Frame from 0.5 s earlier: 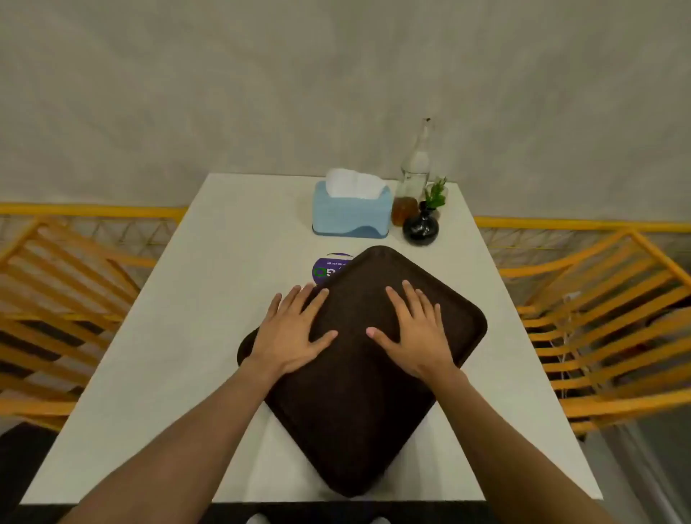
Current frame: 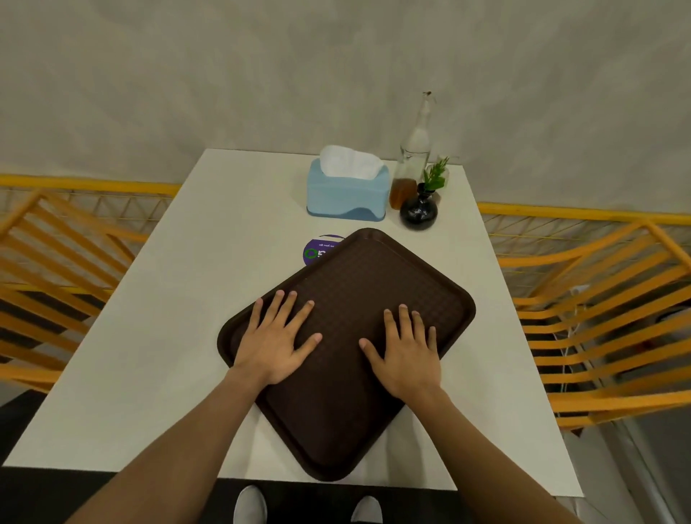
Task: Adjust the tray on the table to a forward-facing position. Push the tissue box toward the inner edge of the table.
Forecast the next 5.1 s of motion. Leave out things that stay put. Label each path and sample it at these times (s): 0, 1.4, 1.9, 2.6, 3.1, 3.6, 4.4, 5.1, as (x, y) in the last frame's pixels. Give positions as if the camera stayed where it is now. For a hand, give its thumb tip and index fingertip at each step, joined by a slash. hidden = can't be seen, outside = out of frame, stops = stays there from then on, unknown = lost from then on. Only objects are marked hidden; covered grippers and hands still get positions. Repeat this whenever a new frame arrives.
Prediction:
dark brown plastic tray: (345, 337) (226, 346) (226, 339) (207, 307) (201, 303) (208, 284) (203, 300) (203, 282)
left hand: (318, 333)/(309, 298) (178, 361)/(165, 330) (150, 339)/(135, 307) (135, 316)/(115, 286) (116, 311)/(118, 281) (127, 290)/(129, 265) (118, 304)/(119, 276) (161, 266)/(164, 241)
right hand: (365, 335)/(389, 307) (276, 315)/(289, 297) (282, 325)/(313, 299) (256, 286)/(286, 262) (250, 318)/(282, 294) (256, 303)/(285, 278) (254, 317)/(283, 290) (277, 286)/(303, 269)

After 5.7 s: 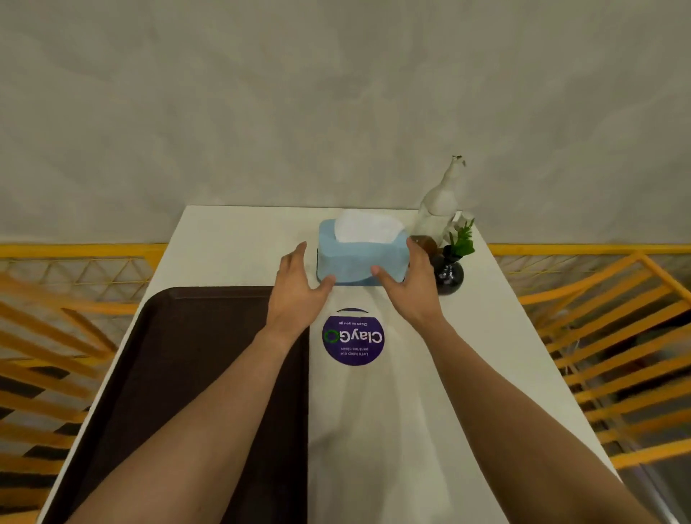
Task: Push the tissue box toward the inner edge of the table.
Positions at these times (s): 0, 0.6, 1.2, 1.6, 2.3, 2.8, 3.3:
light blue tissue box: (363, 250) (363, 250) (345, 239) (258, 224) (206, 235) (215, 230) (223, 212)
left hand: (333, 274)/(302, 245) (349, 263)/(321, 245) (310, 258)/(297, 232) (213, 243)/(200, 213) (154, 250)/(146, 224) (189, 254)/(167, 226) (196, 239)/(180, 224)
right hand: (373, 264)/(403, 243) (379, 277)/(413, 254) (364, 262)/(387, 247) (272, 251)/(300, 229) (217, 253)/(248, 238) (228, 246)/(253, 232) (239, 233)/(254, 223)

